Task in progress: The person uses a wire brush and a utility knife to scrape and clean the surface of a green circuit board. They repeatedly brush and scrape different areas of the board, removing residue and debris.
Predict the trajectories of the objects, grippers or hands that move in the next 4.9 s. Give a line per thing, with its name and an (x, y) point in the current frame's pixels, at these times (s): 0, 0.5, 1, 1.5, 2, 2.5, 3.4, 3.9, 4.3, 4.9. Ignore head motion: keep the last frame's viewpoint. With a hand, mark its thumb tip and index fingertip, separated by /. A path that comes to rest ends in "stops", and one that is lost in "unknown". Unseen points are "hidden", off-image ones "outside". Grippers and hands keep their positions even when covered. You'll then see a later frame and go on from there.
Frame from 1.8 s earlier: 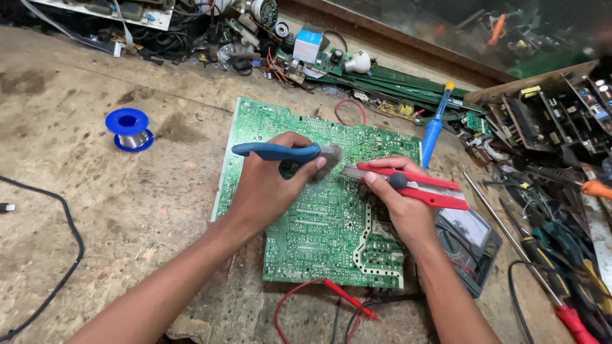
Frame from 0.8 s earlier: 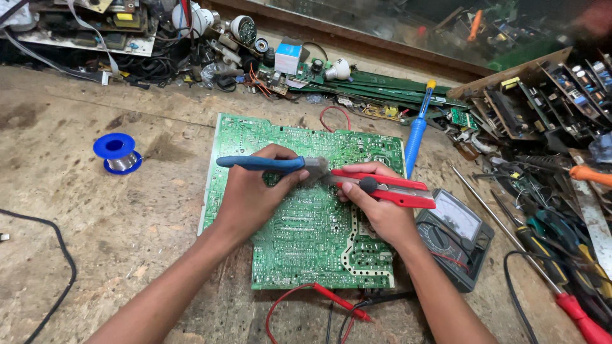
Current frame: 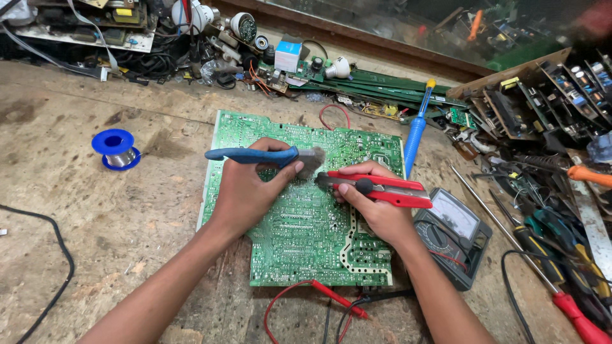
red utility knife: (375, 188) (371, 188) (367, 190) (366, 189) (367, 187) (367, 188) (371, 185) (375, 183) (386, 181) (383, 181)
left hand: (300, 165)/(293, 156) (298, 162)/(289, 154) (299, 163)/(289, 154) (296, 161)/(287, 153) (297, 162)/(288, 153) (298, 164)/(289, 155) (296, 163)/(289, 155) (300, 169)/(296, 157) (305, 171)/(296, 162) (288, 159)/(275, 154)
right hand: (341, 184)/(342, 167) (338, 186)/(337, 167) (334, 187)/(334, 167) (333, 187)/(333, 167) (334, 185)/(338, 164) (332, 185)/(336, 164) (339, 180)/(341, 161) (340, 180)/(342, 162) (353, 172)/(355, 158) (350, 175)/(352, 160)

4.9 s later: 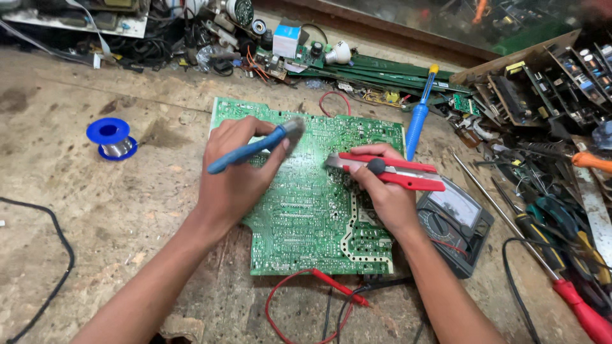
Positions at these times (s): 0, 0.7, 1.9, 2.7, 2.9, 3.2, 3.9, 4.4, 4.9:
blue-handled brush: (258, 146) (261, 150) (276, 156) (262, 148) (262, 148) (262, 148) (264, 150) (278, 163) (248, 136)
left hand: (287, 148)/(274, 144) (291, 148)/(280, 149) (303, 157)/(295, 154) (290, 150)/(280, 146) (291, 149)/(280, 147) (289, 150)/(281, 146) (291, 151)/(282, 148) (308, 170)/(301, 162) (283, 139)/(270, 135)

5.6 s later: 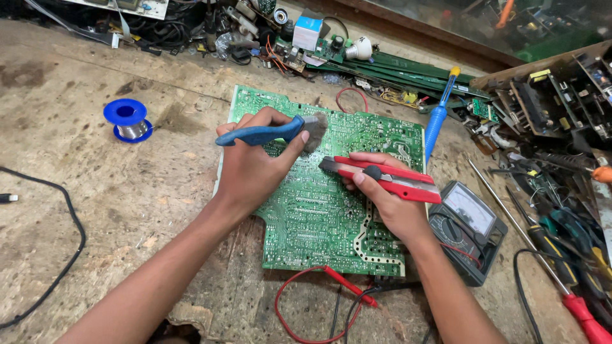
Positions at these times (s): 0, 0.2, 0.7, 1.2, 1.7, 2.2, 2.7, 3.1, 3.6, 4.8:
blue-handled brush: (274, 133) (274, 133) (274, 133) (274, 132) (269, 134) (269, 133) (266, 129) (244, 115) (247, 117) (252, 120)
red utility knife: (382, 177) (381, 177) (382, 177) (383, 177) (380, 180) (379, 179) (396, 171) (383, 178) (368, 182) (370, 182)
left hand: (306, 135)/(295, 133) (306, 134)/(293, 132) (306, 133)/(294, 133) (305, 134)/(292, 132) (304, 135)/(291, 133) (303, 136)/(290, 134) (304, 136)/(291, 134) (276, 112)/(262, 107) (280, 114)/(267, 113) (288, 122)/(276, 121)
right hand: (357, 173)/(354, 153) (354, 174)/(353, 153) (357, 174)/(355, 154) (358, 176)/(354, 157) (359, 174)/(354, 155) (354, 175)/(352, 155) (375, 162)/(368, 146) (359, 172)/(360, 150) (341, 178)/(342, 158) (345, 178)/(343, 161)

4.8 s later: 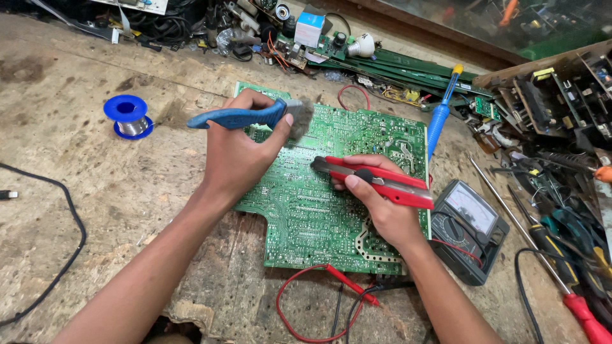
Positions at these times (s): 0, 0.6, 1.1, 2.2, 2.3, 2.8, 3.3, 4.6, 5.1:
blue-handled brush: (254, 117) (260, 118) (246, 109) (261, 118) (249, 116) (234, 106) (238, 108) (253, 115) (261, 120)
red utility knife: (373, 180) (388, 174) (361, 184) (386, 173) (384, 172) (357, 184) (357, 185) (390, 176) (390, 175)
left hand: (291, 119)/(279, 118) (292, 122)/(278, 120) (281, 114)/(264, 113) (290, 128)/(276, 124) (291, 129)/(276, 123) (271, 109)/(254, 109) (275, 112)/(258, 112) (295, 133)/(282, 129) (286, 123)/(275, 119)
right hand: (348, 176)/(346, 159) (363, 168)/(359, 153) (336, 182)/(339, 160) (362, 165)/(359, 146) (360, 166)/(357, 147) (333, 182)/(336, 157) (330, 185)/(333, 162) (358, 168)/(369, 149) (357, 169)/(365, 150)

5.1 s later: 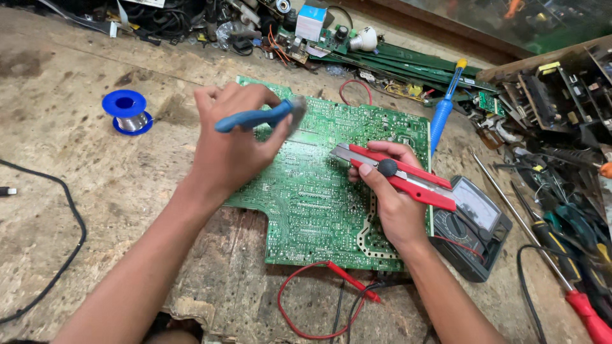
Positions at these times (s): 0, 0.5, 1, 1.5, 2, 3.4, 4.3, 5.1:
blue-handled brush: (265, 117) (242, 103) (228, 95) (228, 95) (228, 94) (240, 101) (218, 92) (221, 95)
red utility knife: (395, 173) (371, 158) (349, 143) (348, 142) (348, 143) (368, 135) (347, 147) (343, 145)
left hand: (290, 119)/(279, 116) (272, 102)/(260, 101) (265, 96)/(251, 99) (266, 97)/(253, 100) (264, 97)/(252, 100) (274, 118)/(261, 115) (256, 100)/(239, 99) (260, 105)/(243, 104)
right hand: (361, 167)/(369, 147) (331, 150)/(340, 132) (314, 141)/(316, 125) (311, 139)/(315, 123) (311, 141)/(315, 124) (325, 133)/(329, 121) (310, 145)/(315, 129) (305, 146)/(308, 129)

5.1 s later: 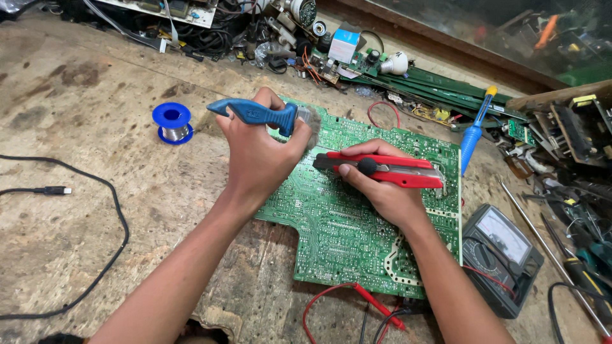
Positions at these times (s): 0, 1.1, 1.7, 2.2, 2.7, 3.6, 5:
blue-handled brush: (269, 116) (264, 124) (274, 135) (238, 111) (256, 124) (260, 128) (265, 131)
red utility knife: (379, 168) (377, 170) (401, 160) (390, 169) (369, 174) stops
left hand: (303, 127)/(288, 125) (295, 132)/(284, 133) (298, 139)/(287, 134) (277, 117)/(262, 115) (289, 129)/(274, 127) (294, 131)/(277, 130) (297, 132)/(281, 131)
right hand: (341, 167)/(345, 150) (342, 168)/(347, 152) (363, 151)/(367, 141) (349, 159)/(357, 146) (332, 168)/(338, 153) stops

